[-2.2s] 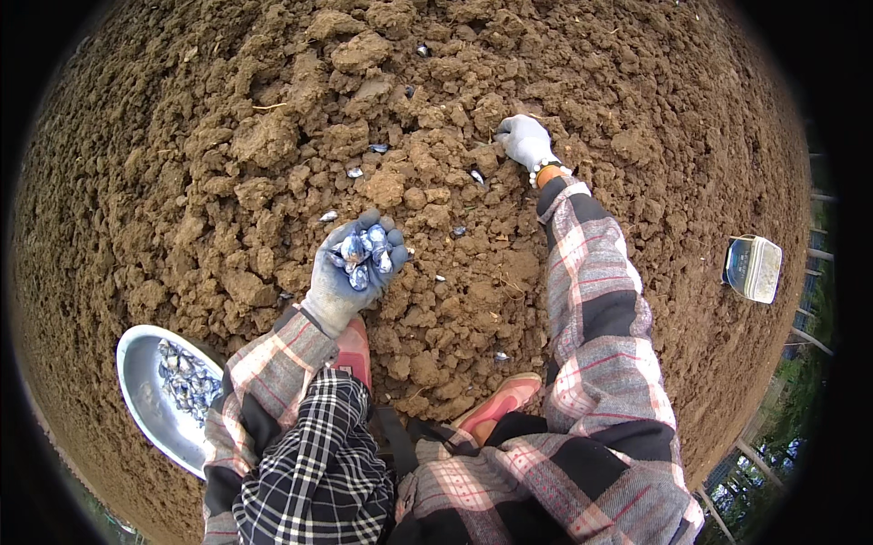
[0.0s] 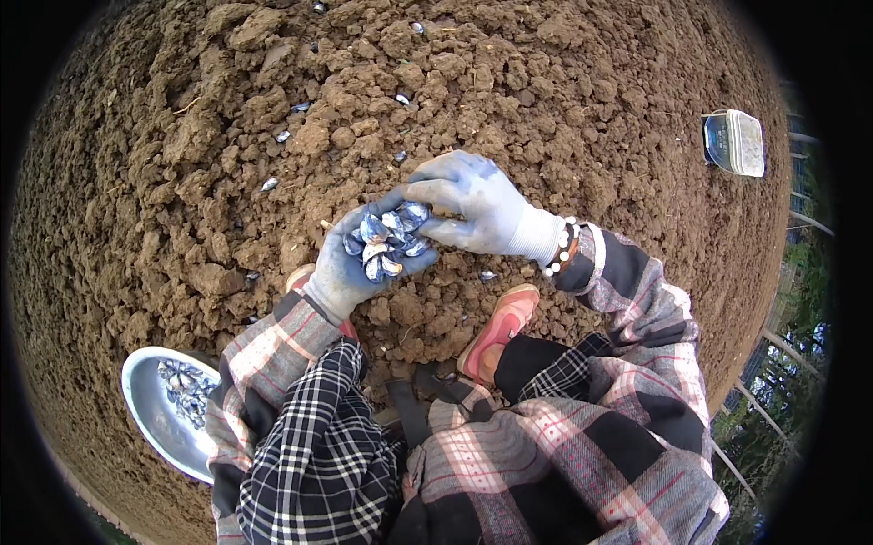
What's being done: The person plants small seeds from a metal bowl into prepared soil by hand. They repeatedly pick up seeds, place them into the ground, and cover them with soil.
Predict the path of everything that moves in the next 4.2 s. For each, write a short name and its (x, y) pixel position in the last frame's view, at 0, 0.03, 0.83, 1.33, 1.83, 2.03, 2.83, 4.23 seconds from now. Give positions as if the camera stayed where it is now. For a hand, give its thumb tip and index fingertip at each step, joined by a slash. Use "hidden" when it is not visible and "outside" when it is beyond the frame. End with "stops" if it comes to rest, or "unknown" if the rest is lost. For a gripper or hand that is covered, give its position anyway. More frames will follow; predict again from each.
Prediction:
handful of blue-coated garlic cloves: (387, 241) (390, 243) (446, 242) (422, 248) (445, 259) (436, 262) (420, 247) (434, 249)
blue-coated garlic clove: (416, 211) (427, 204) (521, 214) (515, 221) (508, 229) stops
blue-coated garlic clove: hidden hidden hidden hidden hidden (481, 271) (517, 174) (526, 142)
left hand: (362, 200)/(404, 187) (374, 202)/(415, 190) (453, 203)/(482, 203) (410, 215)/(439, 207) (436, 225)/(461, 225) (430, 231)/(453, 228) (411, 216)/(434, 212) (434, 214)/(453, 210)
right hand: (425, 229)/(408, 195) (444, 221)/(433, 186) (530, 224)/(537, 217) (506, 226)/(507, 221) (467, 281)/(469, 266) (485, 263)/(492, 254) (510, 181)/(516, 174) (519, 149)/(521, 140)

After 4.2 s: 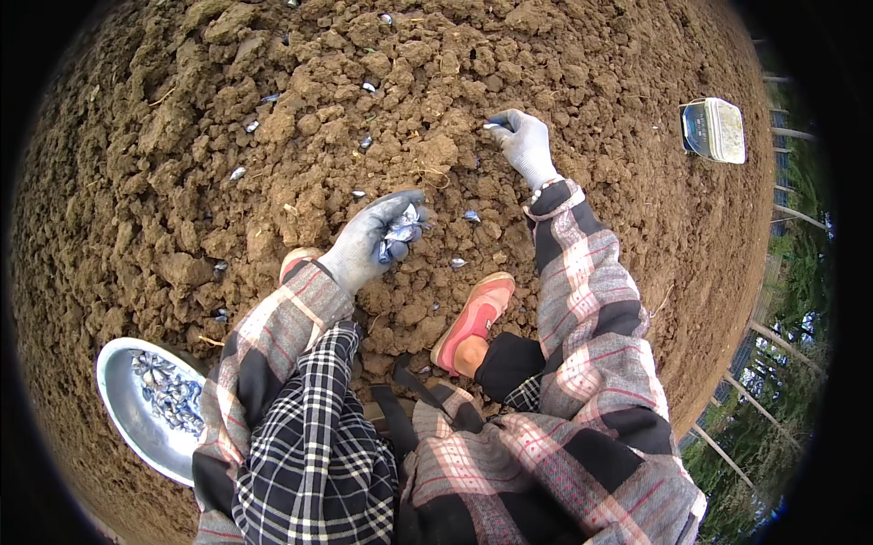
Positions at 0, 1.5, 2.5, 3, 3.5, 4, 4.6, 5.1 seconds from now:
handful of blue-coated garlic cloves: (400, 233) (419, 233) (392, 181) (395, 194) (347, 185) (387, 203) (396, 261) (478, 249)
blue-coated garlic clove: hidden hidden (483, 76) (460, 94) (477, 59) (490, 33) stops
left hand: (398, 197)/(418, 194) (407, 187)/(433, 192) (379, 143)/(411, 137) (389, 158)/(405, 150) (336, 150)/(362, 141) (383, 158)/(410, 150) (407, 229)/(423, 234) (498, 222)/(506, 226)
right hand: (486, 134)/(488, 126) (432, 211)/(425, 192) (484, 85)/(486, 77) (460, 99)/(461, 94) (497, 33)/(497, 33) (405, 189)/(406, 172) (599, 270)/(601, 262) (577, 235)/(573, 230)

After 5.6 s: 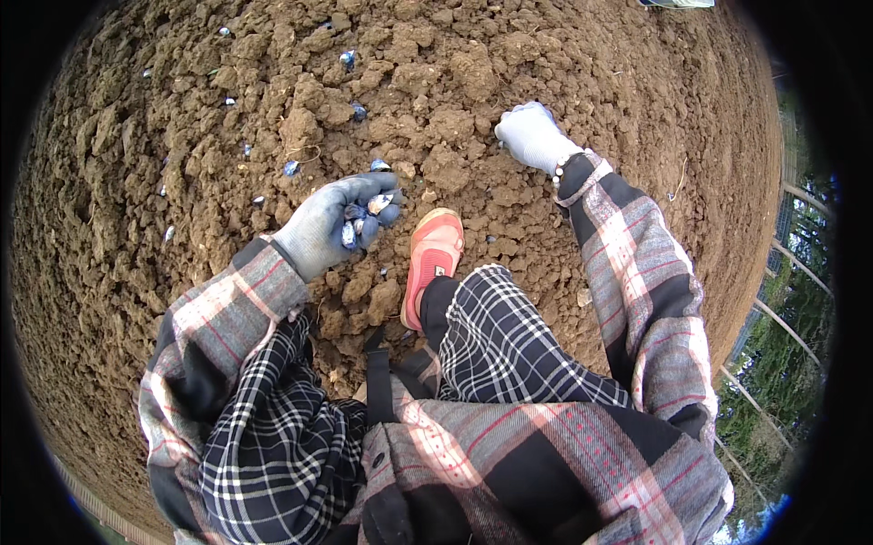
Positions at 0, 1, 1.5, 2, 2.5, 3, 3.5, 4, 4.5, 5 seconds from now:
handful of blue-coated garlic cloves: (364, 219) (381, 229) (368, 204) (383, 213) (348, 172) (359, 148) (345, 154) (320, 115) (331, 118) (296, 110)
blue-coated garlic clove: hidden (465, 131) (484, 104) (500, 81) stops
blue-coated garlic clove: hidden hidden hidden hidden hidden hidden (356, 152) (338, 108) (394, 4) hidden
left hand: (371, 181)/(392, 178) (384, 187)/(412, 178) (364, 158)/(399, 149) (375, 161)/(409, 156) (337, 126)/(371, 116) (331, 101)/(370, 85) (335, 111)/(365, 98) (298, 73)/(329, 58) (317, 75)/(348, 61) (282, 71)/(308, 58)
right hand: (517, 136)/(510, 137) (467, 147)/(466, 128) (510, 90)/(511, 89) (407, 180)/(399, 158) (497, 39)/(495, 41) (396, 117)/(382, 92) outside (472, 3)/(472, 2) (399, 12)/(400, 0) outside

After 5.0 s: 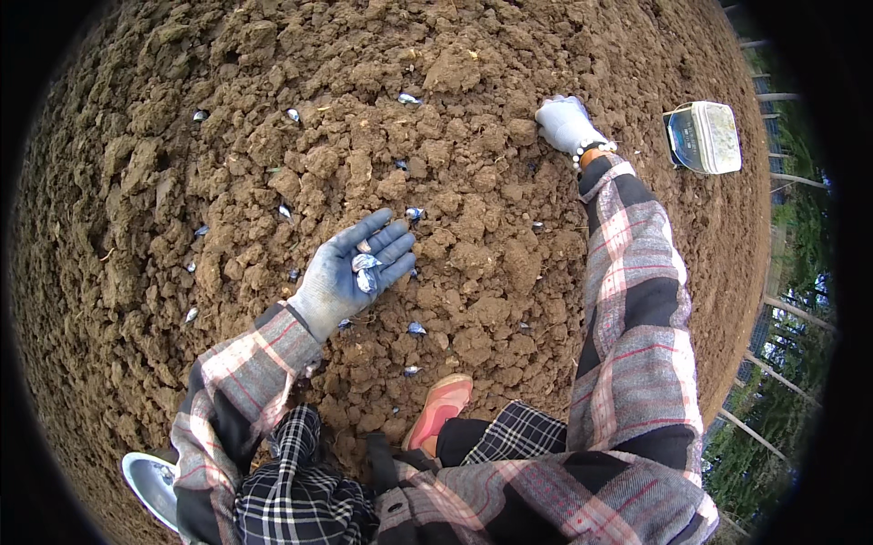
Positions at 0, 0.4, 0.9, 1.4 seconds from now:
handful of blue-coated garlic cloves: (366, 270) (377, 251) (378, 224) (388, 245)
left hand: (359, 222)/(386, 211) (374, 205)/(402, 196) (363, 170)/(402, 164) (370, 176)/(425, 187)
right hand: (548, 123)/(545, 120) (538, 120)/(539, 115) (541, 108)/(537, 102) (436, 189)/(419, 174)

